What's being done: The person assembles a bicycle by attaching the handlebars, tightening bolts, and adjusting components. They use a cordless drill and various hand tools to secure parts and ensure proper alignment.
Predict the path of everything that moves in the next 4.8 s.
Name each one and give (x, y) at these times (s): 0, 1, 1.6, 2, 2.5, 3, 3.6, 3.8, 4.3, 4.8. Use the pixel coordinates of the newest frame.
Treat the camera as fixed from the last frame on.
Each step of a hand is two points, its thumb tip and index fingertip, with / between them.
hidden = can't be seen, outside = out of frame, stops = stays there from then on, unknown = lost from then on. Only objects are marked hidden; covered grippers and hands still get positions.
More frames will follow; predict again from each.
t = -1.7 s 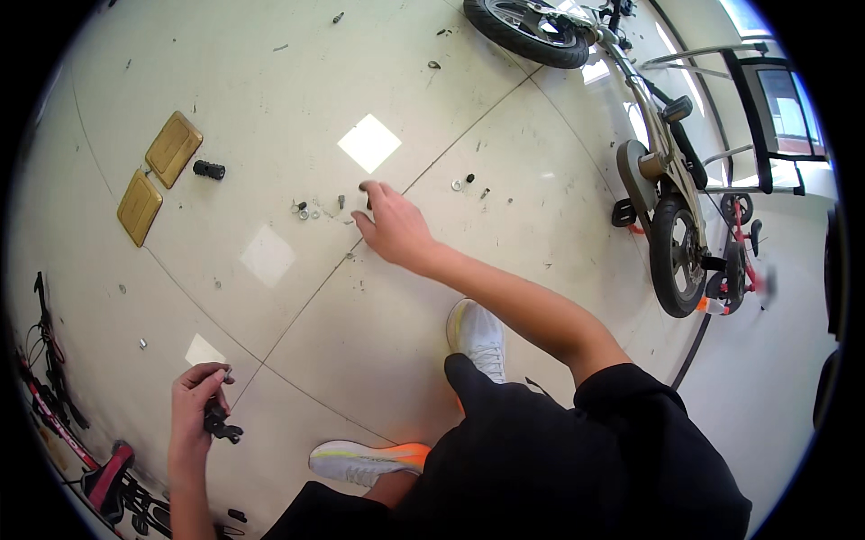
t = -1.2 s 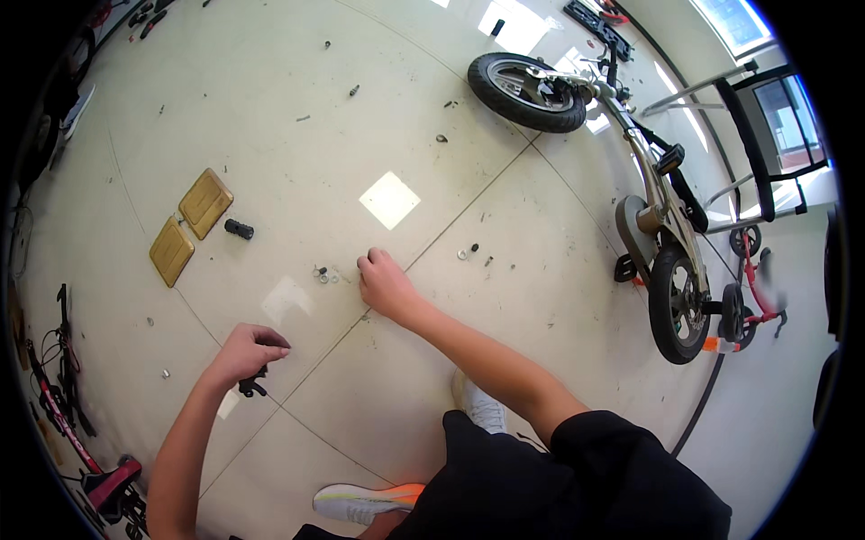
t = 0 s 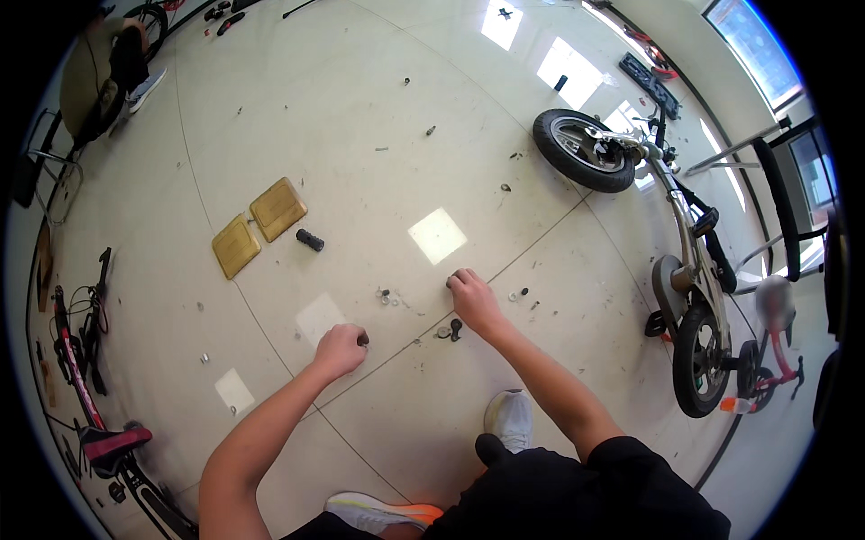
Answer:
black brake caliper: (361, 340) (382, 328) (427, 281) (420, 297) (439, 307) stops
long silver bolt with blue tip: (430, 131) hidden (480, 281) (461, 290) (462, 303) (455, 305) (461, 306) (459, 305) (462, 306) (462, 313)
left hand: (364, 350)/(364, 343) (358, 341)/(371, 319) (420, 301)/(406, 264) (419, 319)/(407, 290) (431, 325)/(431, 303) (431, 304)/(428, 277) stops
right hand: (454, 291)/(452, 284) (434, 152)/(434, 151) (499, 276)/(487, 266) (489, 291)/(476, 281) (483, 298)/(477, 290) (473, 295)/(471, 288) (475, 302)/(473, 291) (475, 301)/(473, 289) (476, 301)/(474, 294) (472, 303)/(476, 297)

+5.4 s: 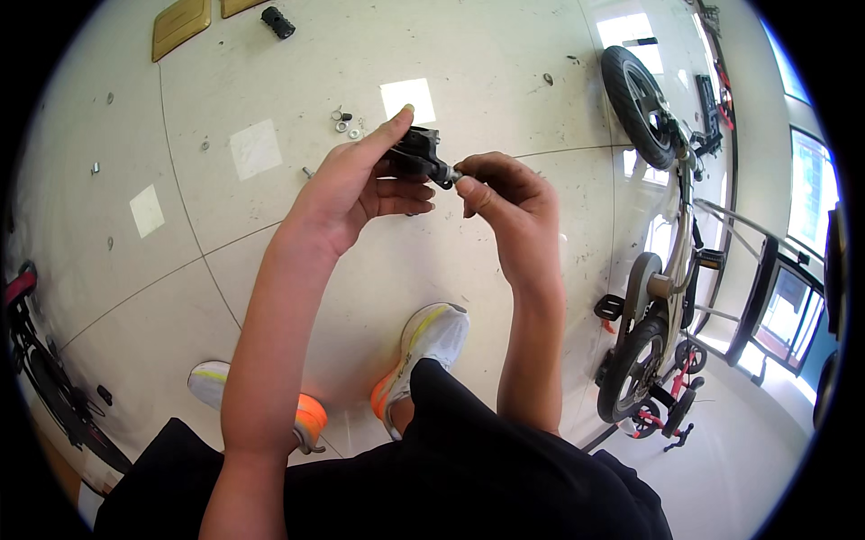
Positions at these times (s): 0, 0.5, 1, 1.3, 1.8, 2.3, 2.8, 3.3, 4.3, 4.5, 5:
black brake caliper: (419, 154) (415, 170) (409, 174) (447, 242) (433, 217) (430, 179) (405, 155) (458, 140) (483, 157) (471, 175) (473, 181)
long silver bolt with blue tip: (453, 175) (426, 177) (433, 182) (460, 233) (448, 220) (449, 200) (450, 179) (495, 184) (537, 198) (527, 196) (528, 189)
left hand: (412, 111)/(422, 154) (413, 132)/(425, 173) (407, 143)/(421, 177) (438, 221)/(464, 239) (427, 191)/(460, 209) (435, 150)/(453, 175) (405, 120)/(419, 150) (448, 126)/(453, 83) (479, 192)/(492, 121) (468, 210)/(495, 147) (472, 212)/(495, 158)
right hand: (461, 183)/(458, 172) (437, 187)/(439, 170) (434, 194)/(435, 171) (464, 239)/(459, 226) (456, 232)/(456, 206) (478, 216)/(470, 194) (462, 197)/(457, 180) (504, 192)/(496, 174) (536, 213)/(633, 182) (533, 207)/(582, 170) (528, 192)/(521, 177)

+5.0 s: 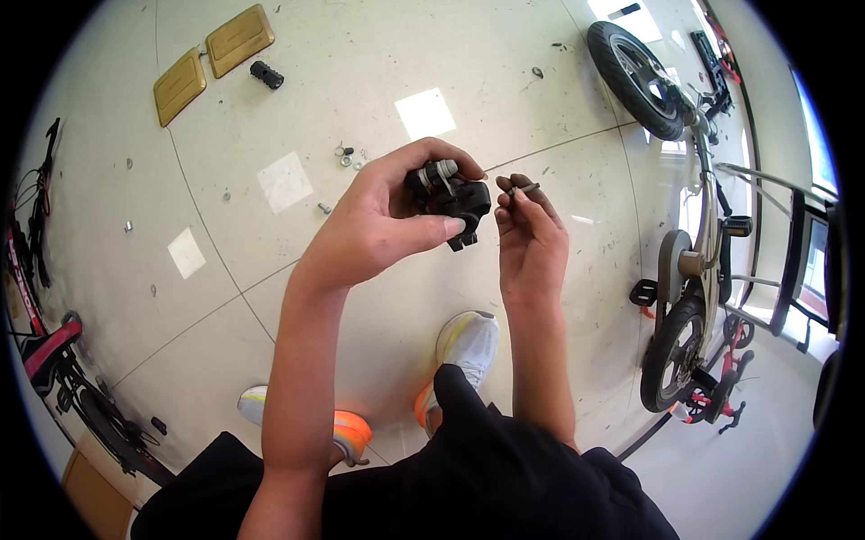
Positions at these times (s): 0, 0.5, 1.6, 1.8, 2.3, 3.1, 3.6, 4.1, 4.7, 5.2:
black brake caliper: (450, 200) (439, 183) (421, 188) (428, 188) (429, 187) (433, 193) (436, 201) (426, 199) (251, 198) (261, 212)
long silver bolt with blue tip: (524, 190) (519, 197) hidden hidden hidden hidden hidden (449, 219) (452, 200) (409, 223)
left hand: (451, 230)/(471, 173) (447, 187)/(448, 158) (372, 152)/(430, 144) (384, 145)/(434, 151) (395, 146)/(437, 161) (414, 152)/(429, 178) (427, 162)/(438, 194) (411, 164)/(427, 188) (268, 182)/(244, 202) (286, 162)/(260, 171)
right hand: (524, 194)/(515, 180) (519, 199)/(510, 182) (482, 238)/(473, 214) (479, 235)/(470, 208) (480, 234)/(469, 208) (472, 221)/(464, 201) (462, 230)/(458, 214) (457, 227)/(457, 216) (457, 217)/(458, 200) (407, 238)/(421, 231)

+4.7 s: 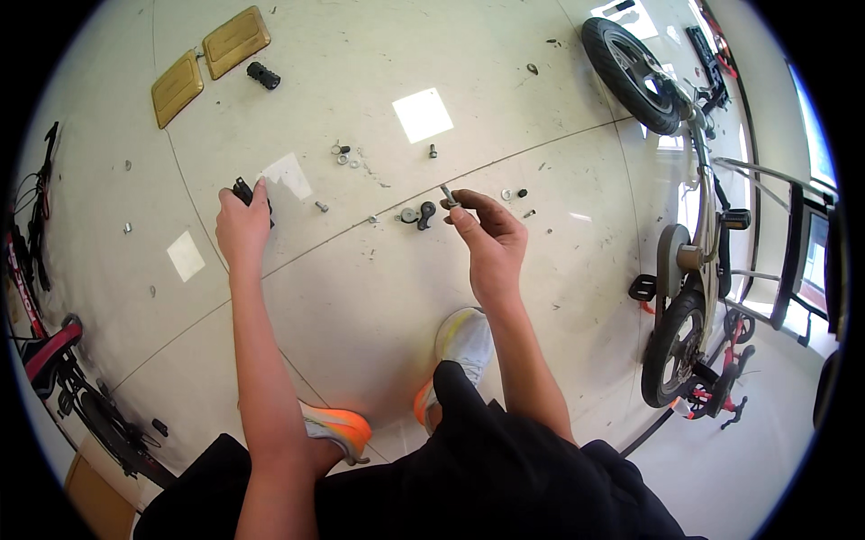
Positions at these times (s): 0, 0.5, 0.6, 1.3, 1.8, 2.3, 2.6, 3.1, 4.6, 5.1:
black brake caliper: (249, 197) (259, 211) (261, 214) (261, 214) (261, 214) (261, 214) (261, 214) (267, 209) (274, 217) (274, 217)
long silver bolt with blue tip: (449, 196) (405, 219) (411, 212) (182, 187) (56, 192) (241, 237) (250, 258) (250, 208) (321, 266) (312, 260)
silver washer: (354, 163) (354, 163) (354, 163) (354, 163) (354, 163) (354, 163) (327, 191) (286, 238) (364, 219) (356, 214)
left hand: (266, 181)/(242, 201) (283, 160)/(258, 170) (349, 166)/(347, 181) (251, 98)/(262, 100) (53, 209)/(50, 200) (239, 249)/(231, 238) (250, 262)/(251, 257) (245, 212)/(252, 214) (316, 279)/(324, 264) (309, 273)/(314, 261)
right hand: (454, 212)/(455, 195) (403, 234)/(418, 226) (402, 226)/(417, 220) (452, 206)/(451, 193) (374, 223)/(374, 212) (367, 168)/(369, 156) (364, 169)/(363, 161) (297, 225)/(298, 199) (368, 224)/(364, 210) (297, 194)/(290, 180)

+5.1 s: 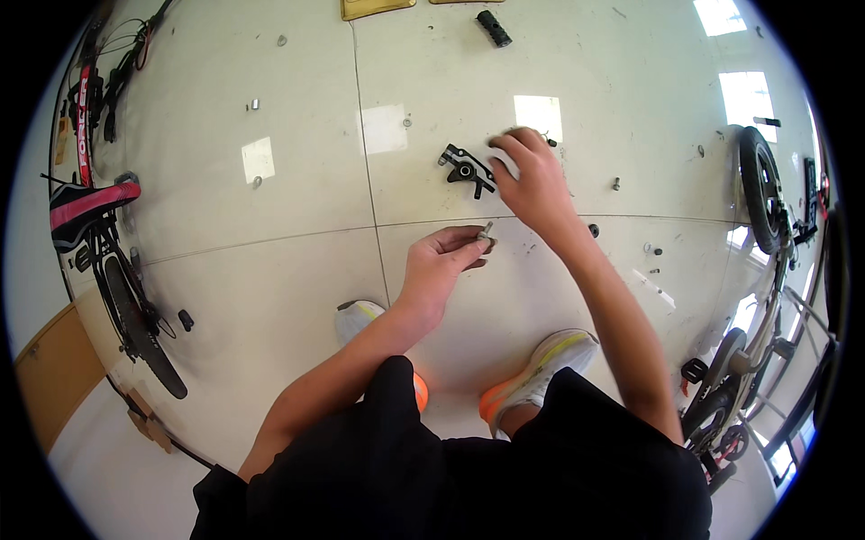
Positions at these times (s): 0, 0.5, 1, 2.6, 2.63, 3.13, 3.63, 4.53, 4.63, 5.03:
long silver bolt with blue tip: (485, 231) (417, 211) (463, 220) (453, 241) (453, 241) (453, 251) (445, 255) (484, 268) (484, 267) (481, 261)
silver washer: (539, 207) (534, 199) (529, 191) stops
thin metal washer: (407, 123) (441, 159) (481, 205) (457, 241) (457, 241) hidden hidden hidden hidden hidden
left hand: (480, 243)/(482, 232) (415, 227)/(418, 209) (451, 232)/(456, 219) (442, 239)/(449, 237) (442, 239)/(449, 237) (439, 252)/(445, 253) (432, 256)/(438, 255) (478, 267)/(480, 270) (475, 266)/(480, 270) (476, 261)/(479, 260)
right hand: (495, 161)/(494, 145) (426, 129)/(423, 125) (487, 207)/(486, 202) (459, 250)/(457, 233) (458, 251)/(456, 233) (454, 261)/(449, 246) (457, 265)/(451, 253) (500, 279)/(495, 267) (501, 278)/(496, 267) (502, 273)/(501, 253)

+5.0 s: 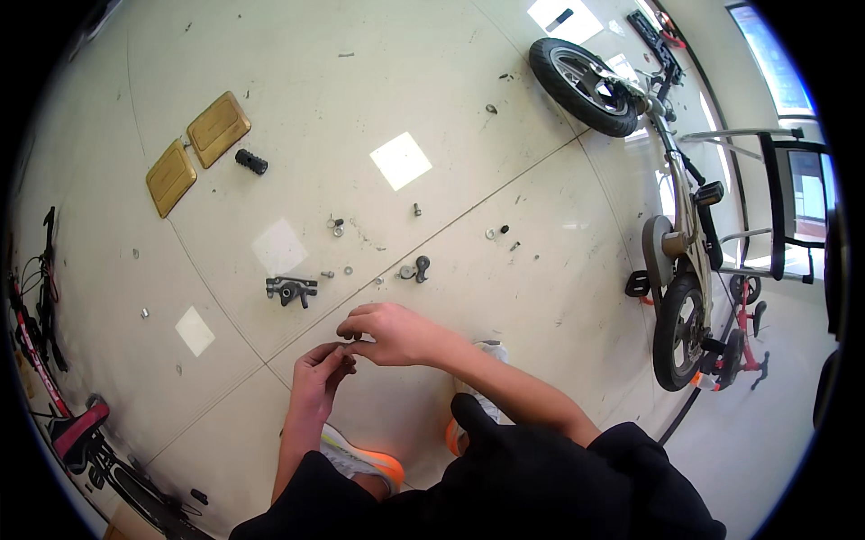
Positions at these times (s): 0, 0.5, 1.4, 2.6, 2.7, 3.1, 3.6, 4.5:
long silver bolt with blue tip: (345, 346) (336, 349) (368, 339) (194, 350) (200, 345) (171, 292) hidden hidden
left hand: (339, 349)/(344, 346) (333, 354)/(335, 348) (369, 345)/(373, 341) (195, 351)/(193, 351) (202, 344)/(199, 344) (169, 296)/(173, 292) unknown
right hand: (354, 350)/(347, 334) (422, 214)/(435, 201) (429, 206)/(444, 209) (341, 356)/(333, 343) (347, 354)/(341, 341) (363, 350)/(357, 338) (399, 308)/(391, 297) (422, 460)/(438, 468)

